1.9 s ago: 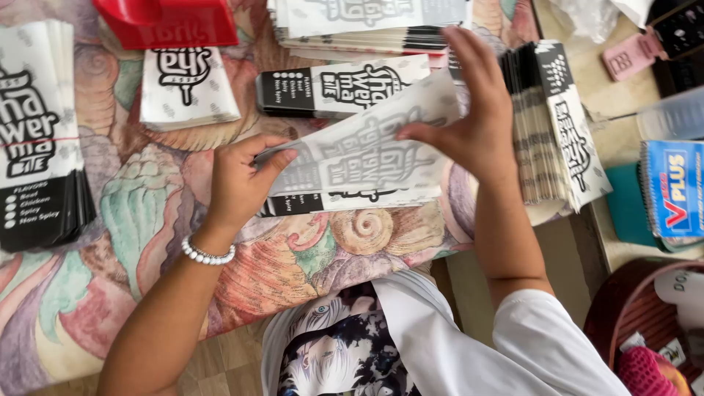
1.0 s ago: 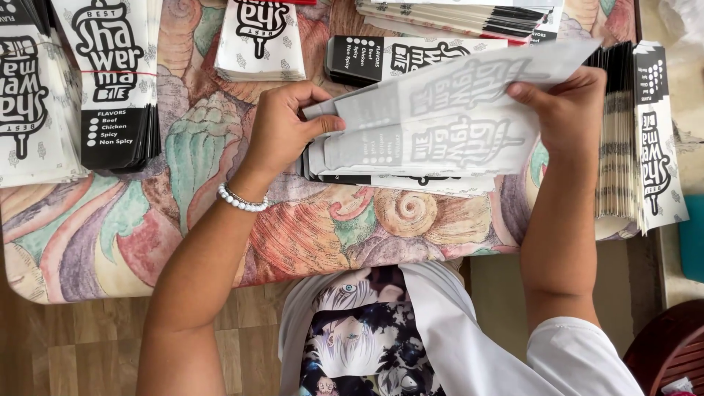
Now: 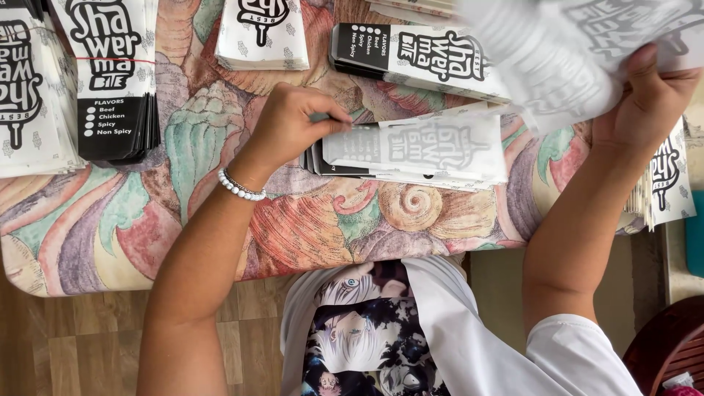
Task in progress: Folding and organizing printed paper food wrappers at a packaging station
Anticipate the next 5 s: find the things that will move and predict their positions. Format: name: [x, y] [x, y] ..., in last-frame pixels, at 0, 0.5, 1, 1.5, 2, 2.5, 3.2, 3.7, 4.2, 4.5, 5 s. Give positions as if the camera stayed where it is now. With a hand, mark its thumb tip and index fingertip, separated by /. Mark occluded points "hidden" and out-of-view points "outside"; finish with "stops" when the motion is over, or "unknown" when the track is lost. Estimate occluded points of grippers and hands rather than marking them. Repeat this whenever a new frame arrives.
printed paper shawarma wrapper: [583, 49] [439, 146] [416, 160] [416, 160] [416, 160] [416, 160] [416, 160] [416, 160] [416, 160] hidden hidden
printed paper shawarma wrapper: hidden [674, 129] [654, 116] [482, 112] [437, 111] [438, 119] [404, 129] [429, 113] [418, 117] [400, 151] hidden
printed paper shawarma wrapper: hidden hidden hidden [484, 113] [452, 102] [456, 109] [508, 94] [499, 97] [541, 30] [443, 113] [434, 120]
left hand: [352, 126]/[350, 120] [388, 169]/[402, 104] [403, 182]/[425, 140] [380, 148]/[380, 75] [351, 104]/[345, 94] [345, 105]/[322, 93] [341, 120]/[335, 99] [357, 151]/[357, 73] [357, 132]/[361, 141] [359, 142]/[351, 157] [372, 182]/[335, 139]
right hand: [643, 45]/[662, 13] [527, 155]/[506, 112] [651, 139]/[653, 163] [481, 119]/[497, 113] [514, 110]/outside [506, 81]/[521, 69] [629, 59]/[634, 53] [589, 57]/[598, 46] [646, 28]/outside [534, 80]/[537, 61] [529, 89]/[538, 86]

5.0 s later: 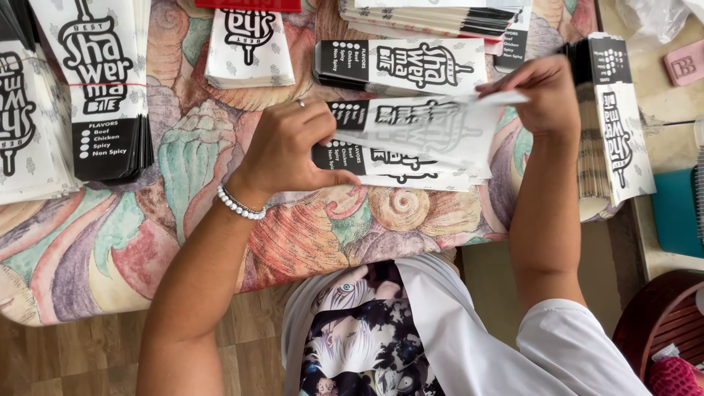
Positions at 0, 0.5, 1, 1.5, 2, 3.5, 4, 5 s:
printed paper shawarma wrapper: [412, 123] [402, 154] [402, 154] [402, 154] [402, 154] hidden hidden hidden
printed paper shawarma wrapper: [616, 119] [616, 119] [614, 106] [600, 105] [413, 125] [402, 145] hidden hidden
printed paper shawarma wrapper: hidden hidden hidden hidden [406, 127] [506, 70] [424, 138] [402, 156]
printed paper shawarma wrapper: hidden hidden hidden hidden [409, 126] [515, 65] [434, 130] [425, 102]
left hand: [361, 184]/[323, 148] [363, 179]/[376, 152] [374, 184]/[396, 150] [372, 185]/[391, 147] [363, 154]/[366, 129] [306, 137]/[328, 141] [344, 151]/[337, 81] [329, 139]/[333, 142]
right hand: [495, 92]/[502, 89] [583, 127]/[640, 107] [592, 130]/[615, 156] [608, 120]/[610, 146] [414, 140]/[420, 122] [576, 49]/[596, 23] [496, 92]/[500, 62] [493, 68]/[503, 61]

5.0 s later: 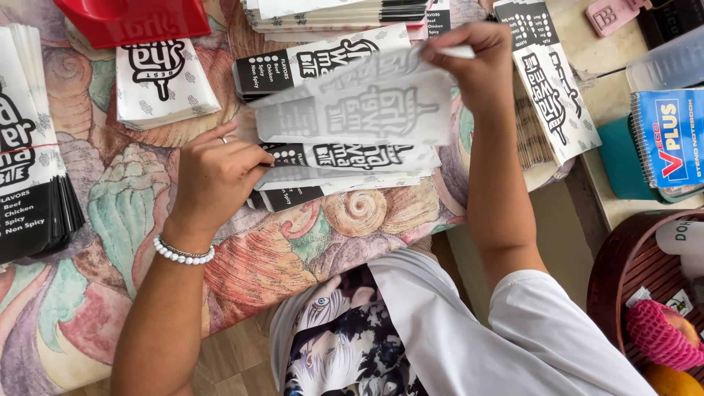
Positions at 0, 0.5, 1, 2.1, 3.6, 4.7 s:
printed paper shawarma wrapper: [357, 102] [332, 147] [328, 171] [328, 171] hidden hidden
printed paper shawarma wrapper: hidden hidden [525, 67] [317, 139] [320, 162] hidden
printed paper shawarma wrapper: hidden hidden [517, 69] [282, 148] [404, 85] [345, 150]
left hand: [268, 158]/[272, 161] [330, 192]/[326, 129] [328, 190]/[336, 145] [278, 145]/[281, 140] [246, 174]/[247, 107] [310, 163]/[301, 113]
right hand: [419, 54]/[427, 46] [477, 73]/[512, 34] [533, 90]/[549, 122] [350, 149]/[352, 97] [478, 41]/[493, 12] [470, 132]/[421, 126]

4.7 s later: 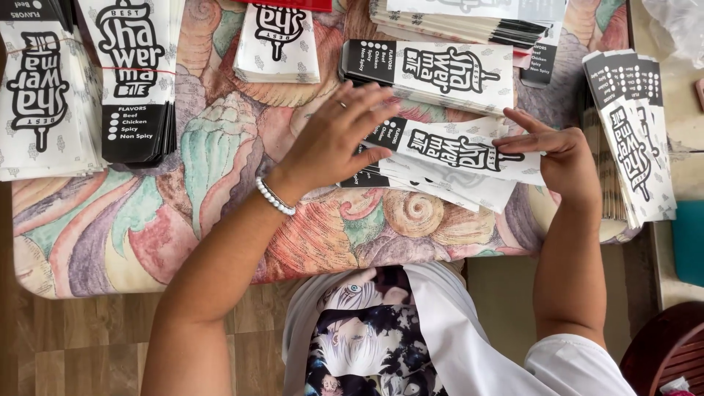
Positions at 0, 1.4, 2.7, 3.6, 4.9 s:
printed paper shawarma wrapper: [451, 148] [427, 159] [427, 159] hidden hidden
printed paper shawarma wrapper: hidden [651, 117] [417, 135] [413, 128] [422, 139]
printed paper shawarma wrapper: hidden [653, 117] [416, 133] [433, 113] [517, 74]
left hand: [394, 154]/[401, 105] [392, 174]/[408, 143] [374, 131]/[377, 125] [355, 112]/[340, 105] [355, 123]/[360, 122]
right hand: [550, 168]/[504, 149] [620, 160]/[673, 140] [442, 143]/[460, 130] [509, 93]/[521, 86] [594, 73]/[605, 47]

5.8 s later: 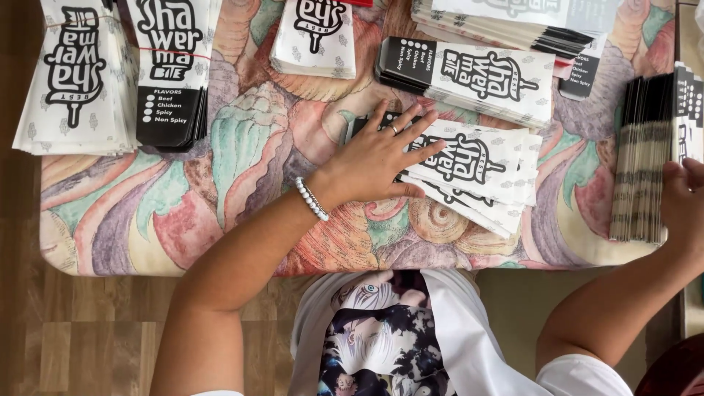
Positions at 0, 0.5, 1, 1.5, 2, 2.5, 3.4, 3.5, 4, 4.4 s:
printed paper shawarma wrapper: [686, 137] [687, 79] [454, 118] [477, 105] [460, 117] [468, 100] [451, 131] [435, 134] hidden hidden
printed paper shawarma wrapper: hidden [684, 83] [449, 117] [498, 92] [498, 104] [518, 94] [524, 114] [539, 102] [466, 146] [463, 189]
printed paper shawarma wrapper: hidden hidden hidden hidden hidden hidden hidden hidden [692, 155] [685, 142]
left hand: [426, 197]/[445, 142] [423, 141]/[418, 100] [400, 124]/[403, 108] [386, 92]/[389, 78] [386, 91]/[377, 96] [384, 92]/[380, 87] [396, 110]/[395, 102] [396, 113]/[391, 104] [379, 102]/[367, 117] [420, 170]/[441, 141]
right hand: [672, 162]/[684, 163] [703, 126]/outside [495, 90]/[504, 97] [558, 95]/[579, 69] [558, 89]/[573, 81] [609, 78]/[623, 73] [594, 94]/[606, 99] [621, 78]/[626, 68] [548, 155]/[543, 126] [649, 159]/outside

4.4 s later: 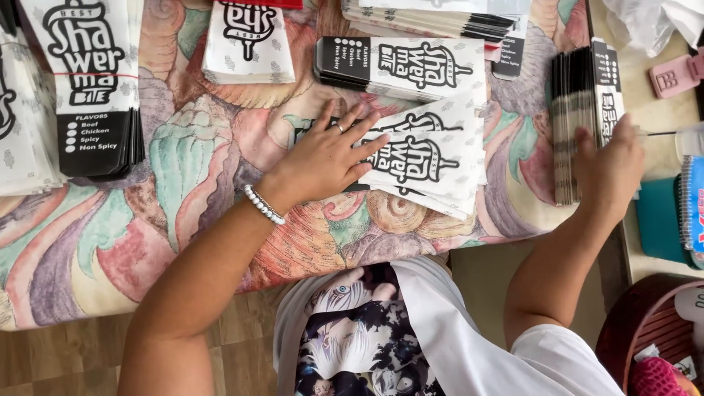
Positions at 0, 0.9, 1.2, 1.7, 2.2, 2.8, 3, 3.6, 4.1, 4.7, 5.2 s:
printed paper shawarma wrapper: [608, 110] [435, 122] [402, 124] [416, 107] [411, 119] [393, 154] [395, 142] [401, 90] [406, 105] [420, 112] [402, 153]
printed paper shawarma wrapper: hidden [435, 120] [402, 122] [420, 97] [427, 108] [497, 71] [546, 149] [484, 140] [466, 95] [459, 116] [439, 92]
left hand: [375, 167]/[391, 137] [366, 154]/[356, 83] [347, 125]/[353, 121] [335, 108]/[333, 87] [334, 110]/[319, 94] [339, 136]/[308, 125] [335, 117]/[309, 111] [319, 87]/[297, 93] [332, 113]/[302, 101] [351, 138]/[354, 111] [312, 107]/[331, 130]
right hand: [582, 129]/[628, 115] [476, 127]/[485, 105] [430, 116]/[435, 88] [491, 88]/[514, 31] [512, 78]/[522, 67] [587, 70]/[602, 72] [613, 91]/[606, 93] [548, 91]/[548, 84] [535, 56]/[554, 37] [525, 63]/[530, 46] [516, 70]/[529, 68]

